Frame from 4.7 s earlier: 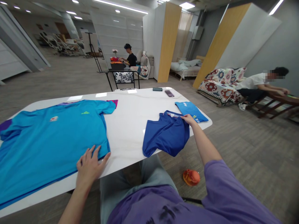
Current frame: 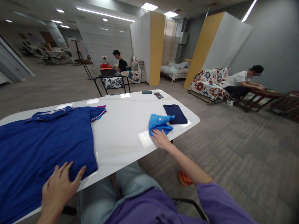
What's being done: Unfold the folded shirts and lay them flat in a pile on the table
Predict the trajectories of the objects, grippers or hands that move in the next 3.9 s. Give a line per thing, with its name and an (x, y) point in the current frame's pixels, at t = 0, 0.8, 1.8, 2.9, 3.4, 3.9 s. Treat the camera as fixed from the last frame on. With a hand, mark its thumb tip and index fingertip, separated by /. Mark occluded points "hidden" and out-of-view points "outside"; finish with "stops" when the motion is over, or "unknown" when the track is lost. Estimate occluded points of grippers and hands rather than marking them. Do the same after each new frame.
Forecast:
light blue Yantai marathon T-shirt: (160, 124) (122, 147) hidden (120, 151) (119, 158) (120, 155)
left hand: (82, 169)/(72, 161) (68, 172)/(62, 169) (68, 172)/(63, 169) (110, 178)/(106, 185) (96, 173)/(95, 169) (124, 130)/(124, 130)
right hand: (153, 136)/(151, 131) (133, 128)/(135, 127) unknown

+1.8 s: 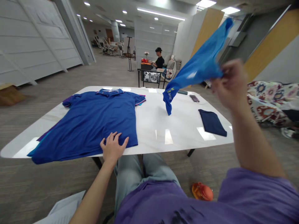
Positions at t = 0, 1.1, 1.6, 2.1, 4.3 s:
light blue Yantai marathon T-shirt: hidden (166, 141) (158, 147) (162, 145) (86, 117)
left hand: (127, 138)/(122, 134) (157, 156)/(153, 160) (148, 147)/(145, 144) (166, 121)/(166, 121) (34, 89)/(33, 90)

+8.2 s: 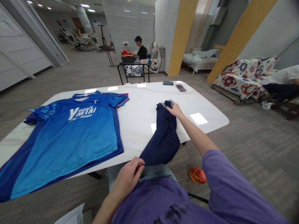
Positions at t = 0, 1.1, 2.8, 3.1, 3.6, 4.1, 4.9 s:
navy T-shirt with patterned shoulders: (163, 137) (167, 133) (35, 165) hidden hidden (31, 140) (70, 117)
left hand: (142, 166)/(145, 166) (132, 156)/(133, 150) (47, 174)/(60, 141) unknown
right hand: (167, 108)/(170, 106) (178, 102)/(180, 102) unknown

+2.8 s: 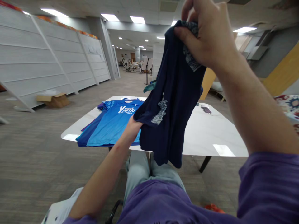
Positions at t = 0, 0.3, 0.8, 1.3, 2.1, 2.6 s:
navy T-shirt with patterned shoulders: (171, 103) (155, 107) (107, 115) (117, 115) (128, 109) (123, 117)
left hand: (151, 116)/(149, 109) (105, 92)/(107, 93) unknown
right hand: (178, 33)/(177, 19) (175, 40)/(174, 29) (149, 68)/(154, 78) (135, 75)/(134, 76) (143, 121)/(141, 118) (149, 134)/(149, 131)

